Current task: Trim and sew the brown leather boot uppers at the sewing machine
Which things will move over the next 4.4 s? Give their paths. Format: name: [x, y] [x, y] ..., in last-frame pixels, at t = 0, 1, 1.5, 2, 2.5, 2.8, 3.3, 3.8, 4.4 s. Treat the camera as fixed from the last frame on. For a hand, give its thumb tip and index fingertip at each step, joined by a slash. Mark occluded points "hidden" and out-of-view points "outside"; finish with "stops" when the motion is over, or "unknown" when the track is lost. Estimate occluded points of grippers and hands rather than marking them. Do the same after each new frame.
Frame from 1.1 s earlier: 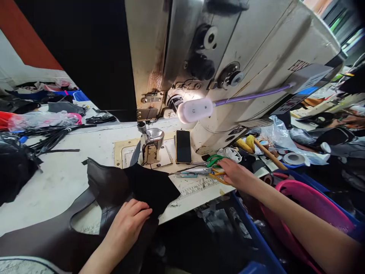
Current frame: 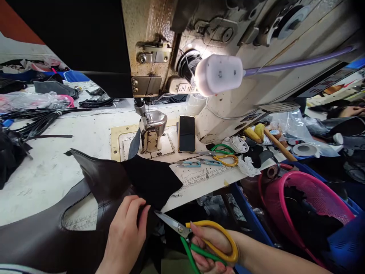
brown leather boot upper with black lining: [109, 205] [112, 217] [112, 217] [112, 216] [110, 215] [104, 204] [95, 211] [95, 215] [97, 216]
scissors with green and yellow handles: [191, 237] [173, 243] [168, 254] [163, 251] [158, 243] [156, 244] [162, 255] [157, 252] [155, 248]
left hand: [147, 206]/[147, 207] [154, 232]/[158, 239] [154, 236]/[157, 247] [150, 242]/[153, 256] [145, 248]/[148, 263] [137, 218]/[143, 208] [132, 212]/[132, 210] [137, 220]/[135, 229] [136, 230]/[136, 234]
right hand: [188, 219]/[205, 264] [179, 220]/outside [173, 234]/outside [172, 230]/outside [166, 224]/outside [164, 228]/outside [163, 240]/outside [163, 233]/outside [163, 227]/outside

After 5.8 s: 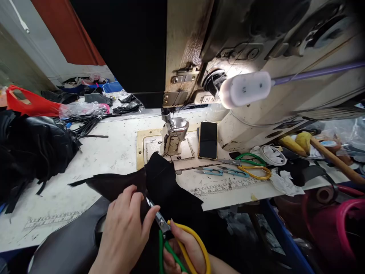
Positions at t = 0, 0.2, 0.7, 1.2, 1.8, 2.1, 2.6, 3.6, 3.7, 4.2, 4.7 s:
brown leather boot upper with black lining: [117, 194] [112, 197] [112, 199] [105, 205] [102, 200] [104, 199] [123, 204] [137, 190] [139, 189] [142, 188] [146, 188]
scissors with green and yellow handles: [167, 232] [162, 235] [159, 232] [151, 216] [146, 205] [153, 199] [168, 184] [130, 139] [133, 140] [220, 251] hidden
left hand: [153, 206]/[144, 206] [145, 195]/[143, 203] [144, 202]/[142, 213] [140, 202]/[139, 216] [133, 205]/[131, 224] [130, 203]/[120, 220] [143, 253]/[152, 226] [150, 213]/[149, 187] [149, 212]/[150, 189] [161, 219]/[173, 222] [184, 208]/[185, 215]
right hand: [169, 216]/[172, 263] [165, 219]/[165, 267] [164, 220]/[159, 268] [160, 207]/[148, 248] [155, 199]/[138, 227] [165, 190]/[152, 222] [172, 171]/[161, 195] [143, 143]/[140, 142] [146, 147]/[146, 145] [214, 261]/[201, 258] unknown

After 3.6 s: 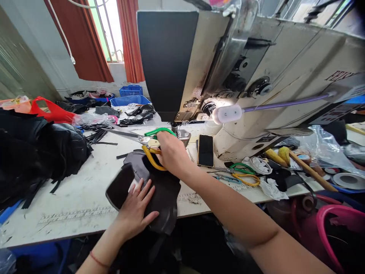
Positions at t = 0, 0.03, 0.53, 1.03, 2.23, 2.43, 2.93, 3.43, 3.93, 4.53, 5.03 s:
brown leather boot upper with black lining: [149, 186] [151, 185] [150, 189] [156, 186] [168, 195] [167, 192] [167, 201] [171, 201] [168, 193] [168, 198] [166, 199]
scissors with green and yellow handles: [149, 142] [152, 143] [219, 244] hidden [202, 256] [199, 250] [208, 251] [212, 242] [210, 253] [199, 245] [196, 230]
left hand: [156, 211]/[157, 188] [156, 210]/[157, 190] [167, 217]/[177, 221] [188, 205]/[188, 212] [201, 208]/[200, 214] [199, 210]/[198, 216] [200, 225]/[198, 232] [206, 230]/[203, 237] [193, 202]/[192, 199] [196, 215]/[195, 220] [197, 215]/[197, 226]
right hand: [159, 146]/[157, 145] [161, 149]/[162, 148] [214, 248]/[203, 254] unknown

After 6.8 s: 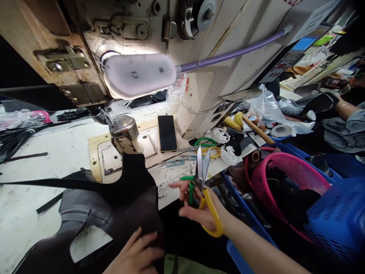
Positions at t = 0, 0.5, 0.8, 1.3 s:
brown leather boot upper with black lining: [114, 221] [95, 238] [85, 236] [79, 221]
scissors with green and yellow handles: [201, 189] [104, 173] [97, 159] [87, 173]
right hand: [178, 213]/[182, 197] [106, 188]/[110, 177] [100, 169]/[104, 164] [75, 190]/[96, 182]

